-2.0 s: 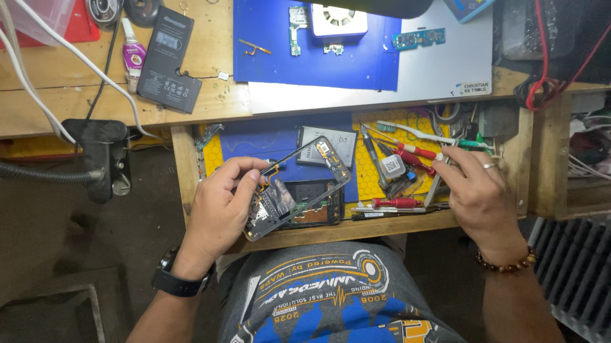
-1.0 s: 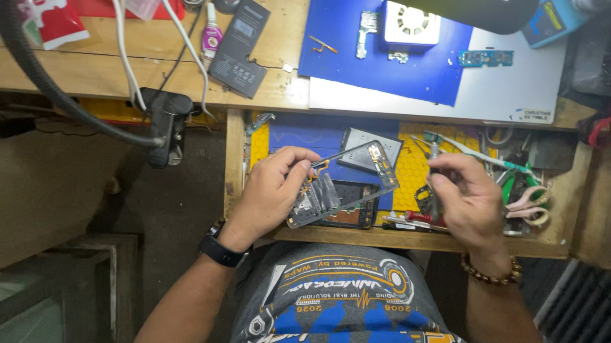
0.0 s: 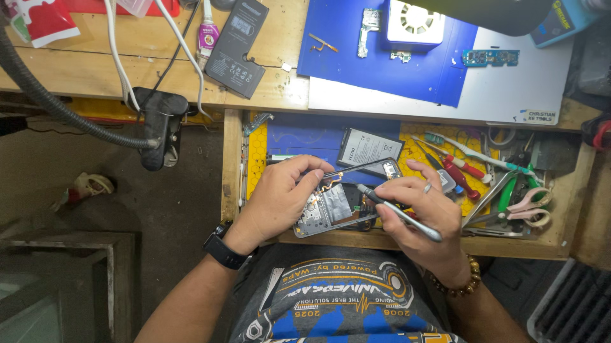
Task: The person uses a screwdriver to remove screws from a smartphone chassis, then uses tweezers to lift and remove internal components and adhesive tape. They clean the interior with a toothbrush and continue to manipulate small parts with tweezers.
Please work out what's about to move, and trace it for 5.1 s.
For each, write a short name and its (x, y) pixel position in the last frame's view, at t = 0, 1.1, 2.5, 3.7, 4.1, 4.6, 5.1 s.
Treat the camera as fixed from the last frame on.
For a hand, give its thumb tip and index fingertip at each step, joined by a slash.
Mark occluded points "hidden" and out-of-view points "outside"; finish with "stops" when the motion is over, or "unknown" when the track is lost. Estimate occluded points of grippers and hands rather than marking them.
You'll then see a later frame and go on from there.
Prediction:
silver-handled precision knife: (401, 213) (395, 209) (394, 208) (396, 205) (399, 201) (394, 200) (392, 201)
right hand: (377, 207)/(381, 194) (376, 205)/(377, 192) (376, 208)/(372, 195) (382, 211)/(369, 199) (381, 205)/(375, 189) (376, 204)/(372, 188) (378, 209)/(369, 193)

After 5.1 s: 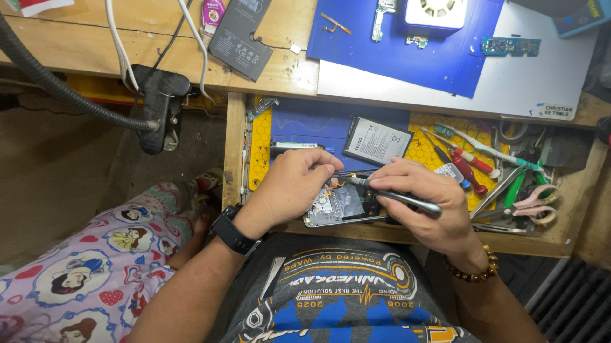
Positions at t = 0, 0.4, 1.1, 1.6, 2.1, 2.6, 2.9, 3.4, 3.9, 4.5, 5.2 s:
silver-handled precision knife: (397, 194) (396, 198) (395, 196) (394, 198) (394, 198) (391, 199) (395, 195) (412, 192) (413, 196) (410, 197) (408, 199)
right hand: (384, 202)/(377, 185) (383, 204)/(374, 193) (383, 204)/(371, 193) (382, 205)/(370, 195) (381, 202)/(371, 192) (383, 205)/(369, 197) (385, 203)/(373, 194) (395, 197)/(389, 184) (396, 195)/(389, 184) (394, 200)/(388, 188) (395, 202)/(386, 190)

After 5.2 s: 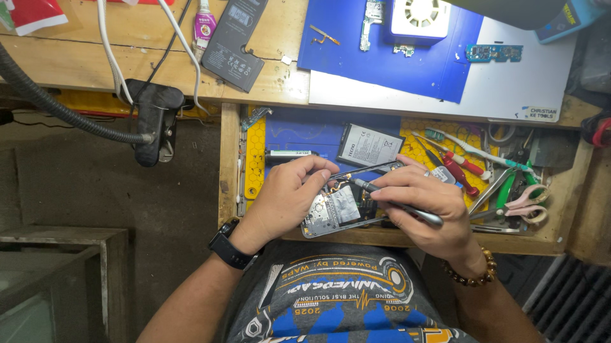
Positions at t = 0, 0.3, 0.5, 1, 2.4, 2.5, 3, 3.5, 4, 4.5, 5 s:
black smartphone mid-frame: (349, 198) (351, 198) (352, 198) (350, 200) (352, 197) (353, 197) (351, 200) (350, 200) (344, 207) (291, 173) (284, 165)
silver-handled precision knife: (399, 202) (405, 200) (407, 199) (406, 199) (366, 193) (360, 199) (353, 203) (352, 204) (390, 185) (379, 188) (378, 187)
small orange flex cable: (338, 183) (339, 182) (339, 182) (339, 183) (338, 187) (337, 187) (337, 189) (335, 191) (331, 192) (270, 159) (262, 153)
left hand: (326, 171)/(334, 171) (327, 172)/(334, 170) (326, 172)/(335, 171) (325, 173)/(335, 172) (326, 177)/(333, 171) (326, 177)/(332, 171) (326, 179)/(332, 173) (327, 179)/(333, 174) (317, 187)/(324, 182) (251, 157)/(261, 152) (243, 151)/(254, 145)
right hand: (386, 205)/(378, 194) (387, 202)/(382, 190) (387, 200)/(385, 187) (385, 199)/(384, 185) (366, 193)/(363, 176) (360, 193)/(358, 177) (358, 190)/(350, 178) (358, 191)/(352, 179) (387, 182)/(383, 168) (376, 190)/(372, 175) (383, 188)/(376, 176)

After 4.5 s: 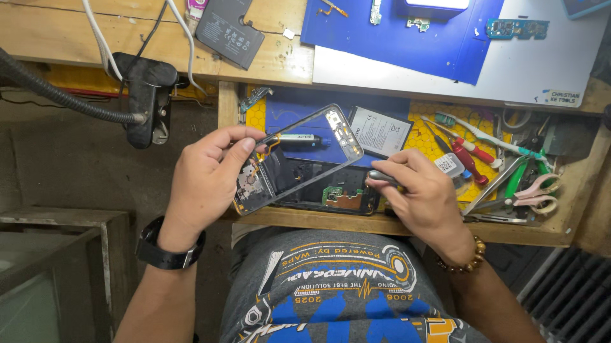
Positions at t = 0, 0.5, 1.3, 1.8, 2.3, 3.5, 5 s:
black smartphone mid-frame: (292, 160) (285, 152) (287, 152) (291, 153) (295, 158) (338, 189) (341, 193)
silver-handled precision knife: (384, 177) (383, 176) (372, 172) (383, 169) (390, 171) (392, 202) (393, 190)
small orange flex cable: (270, 146) (262, 138) (264, 140) (267, 142) (273, 144) (325, 174) (329, 178)
left hand: (250, 143)/(261, 137) (242, 136)/(253, 130) (246, 135)/(257, 130) (248, 136)/(259, 131) (255, 142)/(267, 137) (311, 167)/(320, 161) (315, 170)/(323, 166)
right hand: (380, 180)/(377, 163) (388, 178)/(381, 165) (373, 177)/(370, 165) (376, 174)/(375, 166) (383, 173)/(379, 163) (368, 196)/(375, 183) (376, 194)/(372, 180)

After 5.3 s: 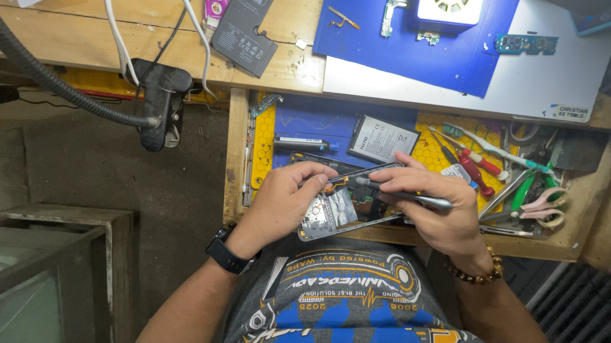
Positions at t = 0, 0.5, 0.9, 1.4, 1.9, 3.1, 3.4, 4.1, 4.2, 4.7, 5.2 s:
black smartphone mid-frame: (349, 200) (350, 203) (350, 204) (351, 206) (351, 207) (352, 212) (352, 213) (351, 212) (350, 211) (348, 215) (344, 213)
silver-handled precision knife: (407, 194) (410, 190) (415, 188) (402, 182) (400, 179) (399, 178) (401, 179) (459, 181) (461, 181) (366, 213) (384, 222)
small orange flex cable: (337, 185) (338, 187) (340, 188) (340, 189) (341, 190) (344, 193) (347, 195) (350, 194) (350, 193) (346, 195) (352, 187)
left hand: (324, 176)/(333, 174) (325, 178)/(334, 176) (327, 179)/(335, 177) (327, 179)/(336, 177) (327, 181)/(336, 179) (331, 186)/(337, 179) (334, 188)/(338, 181) (336, 188)/(336, 181) (335, 188)/(336, 181) (337, 189)/(339, 182) (330, 185)/(333, 181)
right hand: (390, 200)/(383, 187) (392, 197)/(387, 185) (393, 194)/(390, 179) (381, 187)/(383, 174) (381, 184)/(382, 174) (383, 182)/(381, 176) (383, 183)/(382, 179) (436, 174)/(426, 173) (430, 183)/(419, 175) (372, 205)/(356, 193) (380, 197)/(373, 184)

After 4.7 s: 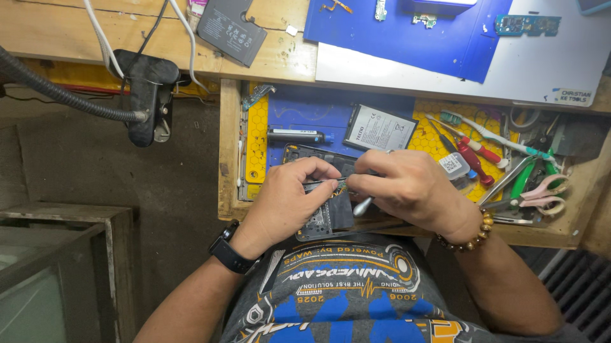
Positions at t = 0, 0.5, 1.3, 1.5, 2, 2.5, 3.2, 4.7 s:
black smartphone mid-frame: (346, 207) (342, 205) (328, 170) (345, 164) (400, 178) (401, 174) (416, 178) (445, 154)
silver-handled precision knife: (364, 205) (382, 214) (458, 199) (462, 201) (427, 218) (446, 207) (511, 188) (554, 188)
small orange flex cable: (343, 187) (349, 178) (423, 164) (427, 165) (399, 174) hidden hidden (398, 156)
left hand: (334, 181)/(336, 174) (326, 177)/(330, 172) (304, 148)/(305, 141) (324, 141)/(322, 134) (394, 156)/(389, 155) (386, 163)/(385, 158) (373, 159)/(379, 154) (391, 155)/(392, 135)
right hand: (369, 196)/(353, 185) (377, 188)/(370, 175) (436, 168)/(446, 160) (440, 168)/(451, 161) (418, 183)/(423, 170) (432, 170)/(449, 156) (474, 180)/(474, 170) (509, 173)/(514, 166)

